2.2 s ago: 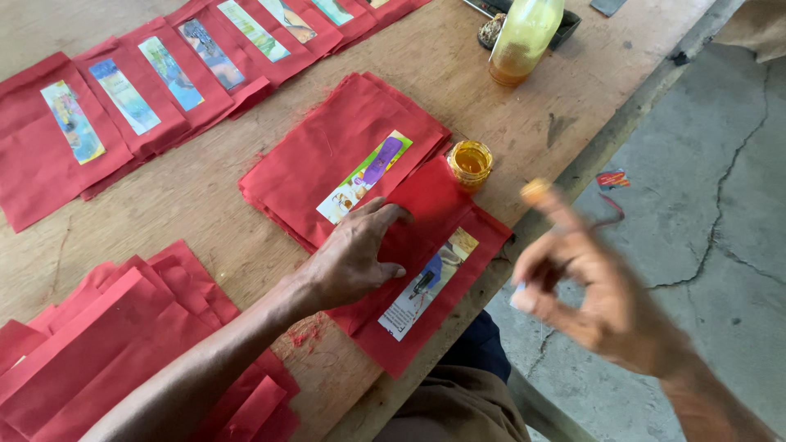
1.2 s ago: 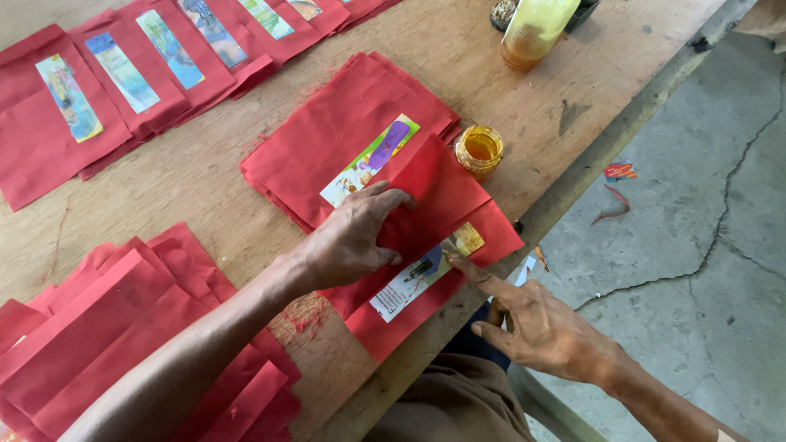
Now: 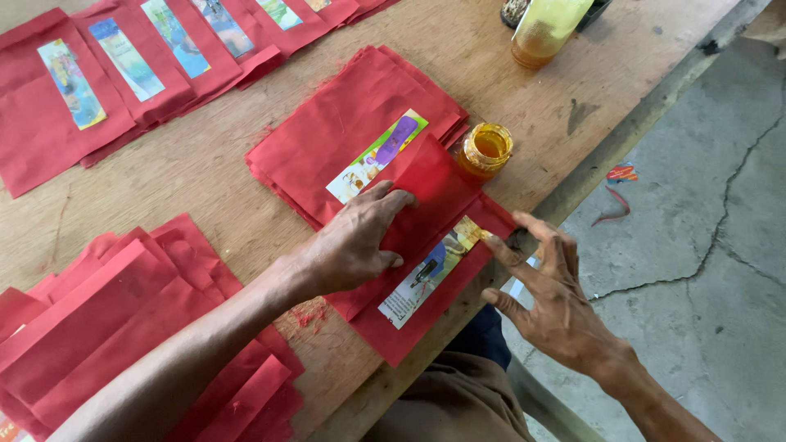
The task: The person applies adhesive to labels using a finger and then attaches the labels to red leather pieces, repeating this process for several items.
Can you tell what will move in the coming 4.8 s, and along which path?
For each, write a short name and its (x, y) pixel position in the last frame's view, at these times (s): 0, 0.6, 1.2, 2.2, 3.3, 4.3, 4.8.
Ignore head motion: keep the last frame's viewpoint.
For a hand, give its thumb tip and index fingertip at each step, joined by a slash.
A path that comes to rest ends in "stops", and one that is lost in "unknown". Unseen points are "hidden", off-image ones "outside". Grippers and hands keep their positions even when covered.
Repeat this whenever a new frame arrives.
red piece with blue and yellow picture label: (420, 248) (421, 246) (418, 246) (421, 247) outside outside outside
left hand: (399, 264)/(412, 201) (396, 262)/(410, 201) (397, 261)/(412, 198) (394, 266)/(415, 212) outside outside (379, 184)/(370, 167)
right hand: (480, 302)/(477, 240) (454, 303)/(435, 256) (415, 336)/(390, 294) (462, 296)/(444, 247) (392, 347)/(370, 319) (409, 309)/(394, 276) (415, 279)/(431, 212)

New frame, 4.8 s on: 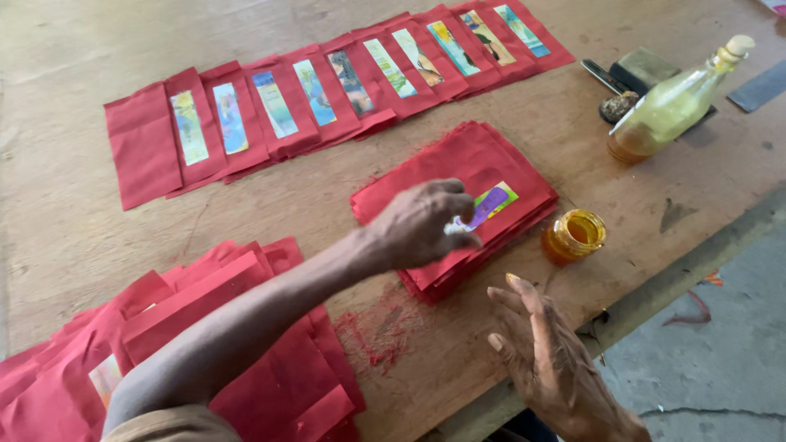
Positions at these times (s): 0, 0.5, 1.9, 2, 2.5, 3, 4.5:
red piece with purple and green label: (461, 184) (465, 191) (432, 209) (465, 264) (496, 298) (488, 303) (490, 302)
left hand: (466, 240)/(460, 223) (461, 247)/(453, 232) (439, 279)/(460, 271) (460, 336)/(478, 329) (485, 409)/(497, 398) (463, 262)/(453, 251) (470, 305)/(483, 249)
right hand: (494, 340)/(517, 276) (497, 313)/(524, 249) (595, 270)/(653, 228) (623, 276)/(690, 231) (617, 284)/(620, 228) (584, 258)/(582, 195) (528, 404)/(513, 307)

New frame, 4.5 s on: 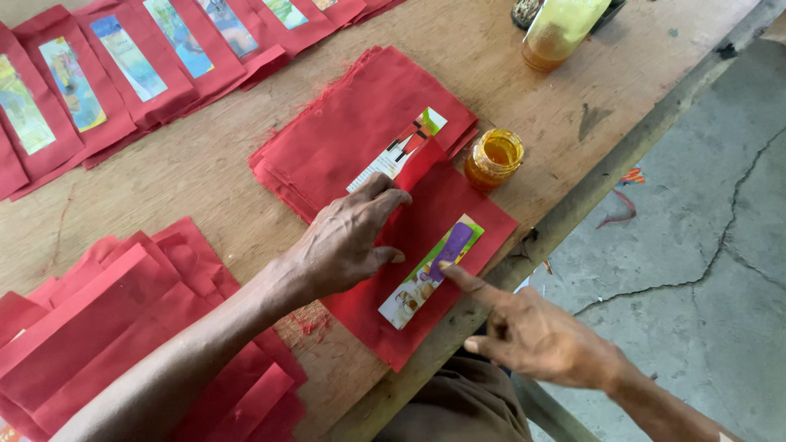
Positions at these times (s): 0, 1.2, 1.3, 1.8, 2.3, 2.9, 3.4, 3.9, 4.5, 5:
red piece with purple and green label: (415, 255) (407, 253) (405, 254) (391, 256) (389, 260) (404, 256) (402, 255) (401, 265) (265, 281) outside
left hand: (401, 261)/(406, 199) (401, 260)/(404, 198) (400, 260)/(403, 197) (400, 260)/(403, 199) (399, 259)/(403, 196) (399, 262)/(404, 199) (395, 261)/(408, 225) (389, 260)/(419, 240) (320, 285)/(344, 242) outside
right hand: (468, 348)/(445, 255) (456, 297)/(438, 252) (443, 312)/(423, 270) (417, 341)/(392, 298) (452, 305)/(437, 259) (464, 297)/(448, 250) (428, 331)/(409, 288) (474, 279)/(457, 234) (481, 344)/(497, 335) (399, 311)/(388, 285)

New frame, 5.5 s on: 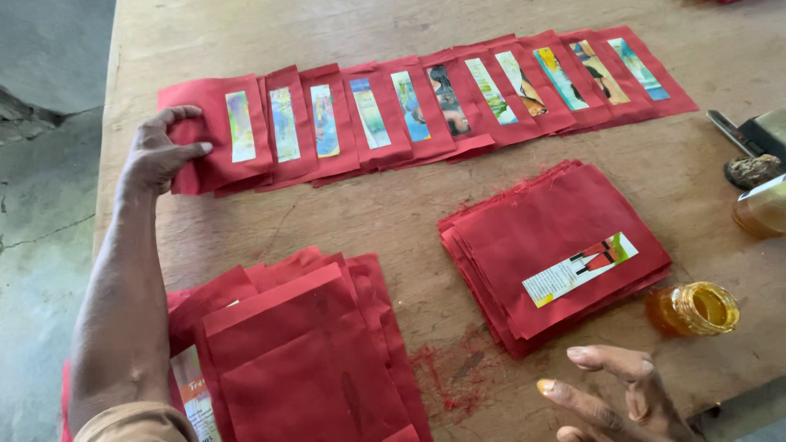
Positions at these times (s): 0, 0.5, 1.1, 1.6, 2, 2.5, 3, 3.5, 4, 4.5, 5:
red piece with purple and green label: (215, 133) (227, 124) (273, 176) stops
red piece with lipstick picture label: (559, 249) (559, 249) (559, 249) (565, 249) (571, 238) (562, 238) (562, 238) (565, 240) (531, 160) (644, 289) (592, 368)
left hand: (214, 149)/(203, 113) (224, 152)/(200, 86) (484, 236)/(487, 236) (534, 294)/(531, 288) (513, 238)/(527, 242) (538, 316)/(535, 297) (536, 327)/(529, 297) (530, 282)/(525, 281) (467, 92)/(472, 105) (546, 356)/(558, 351) (551, 335)/(531, 300)
right hand: (556, 417)/(553, 385) (571, 420)/(573, 386) (585, 383)/(636, 319) (579, 367)/(626, 305) (552, 337)/(579, 282) (575, 346)/(611, 290) (584, 349)/(616, 293) (568, 330)/(584, 280) (559, 334)/(574, 293) (653, 356)/(713, 310) (648, 365)/(750, 323)

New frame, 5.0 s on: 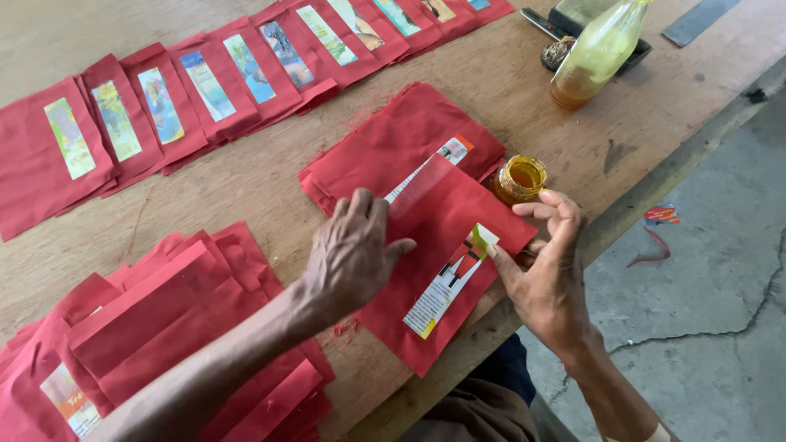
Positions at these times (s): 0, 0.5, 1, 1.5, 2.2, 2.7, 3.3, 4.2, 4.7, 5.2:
red piece with lipstick picture label: (432, 264) (452, 263) (444, 291) (451, 279) stops
left hand: (412, 252)/(389, 226) (437, 298)/(483, 267) (435, 291)/(453, 233) (428, 277)/(440, 219) (424, 277)/(441, 218) (421, 279)/(441, 221) (420, 280)/(439, 221) (421, 280)/(441, 222) (423, 281)/(446, 229) (421, 279)/(445, 247)
right hand: (489, 251)/(544, 191) (541, 230)/(529, 185) (555, 220)/(534, 171) (589, 268)/(621, 212) (499, 344)/(506, 255) (480, 384)/(454, 290) (466, 364)/(456, 300) (451, 350)/(436, 302) (445, 354)/(428, 308) (507, 313)/(496, 264)

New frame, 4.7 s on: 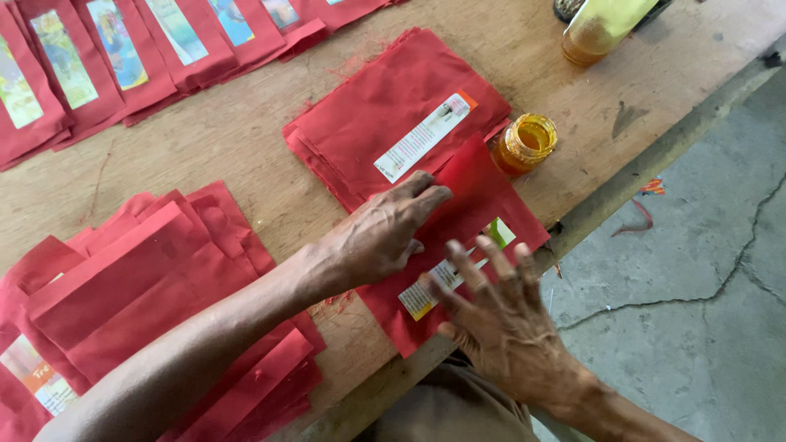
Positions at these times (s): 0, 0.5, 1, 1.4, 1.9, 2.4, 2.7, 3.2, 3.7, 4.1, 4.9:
red piece with lipstick picture label: (448, 246) (452, 247) (370, 165) hidden outside outside outside stops
red piece with white and orange text label: (397, 115) (397, 115) (397, 115) (397, 115) (397, 115) (397, 115) (397, 115) (397, 115) (409, 123) (413, 119) (367, 55)
left hand: (421, 250)/(450, 195) (420, 248)/(449, 214) (273, 208)/(290, 189) outside outside outside outside (405, 214)/(392, 181) (391, 204)/(385, 187) (384, 182)/(387, 178) outside
right hand: (444, 327)/(427, 278) (511, 286)/(503, 233) (450, 351)/(438, 319) (417, 302)/(404, 274) (416, 288)/(404, 262) (429, 292)/(416, 263) (462, 276)/(464, 227) (453, 258)/(476, 185) (439, 255)/(459, 183) (421, 236)/(436, 164) (401, 240)/(407, 181)

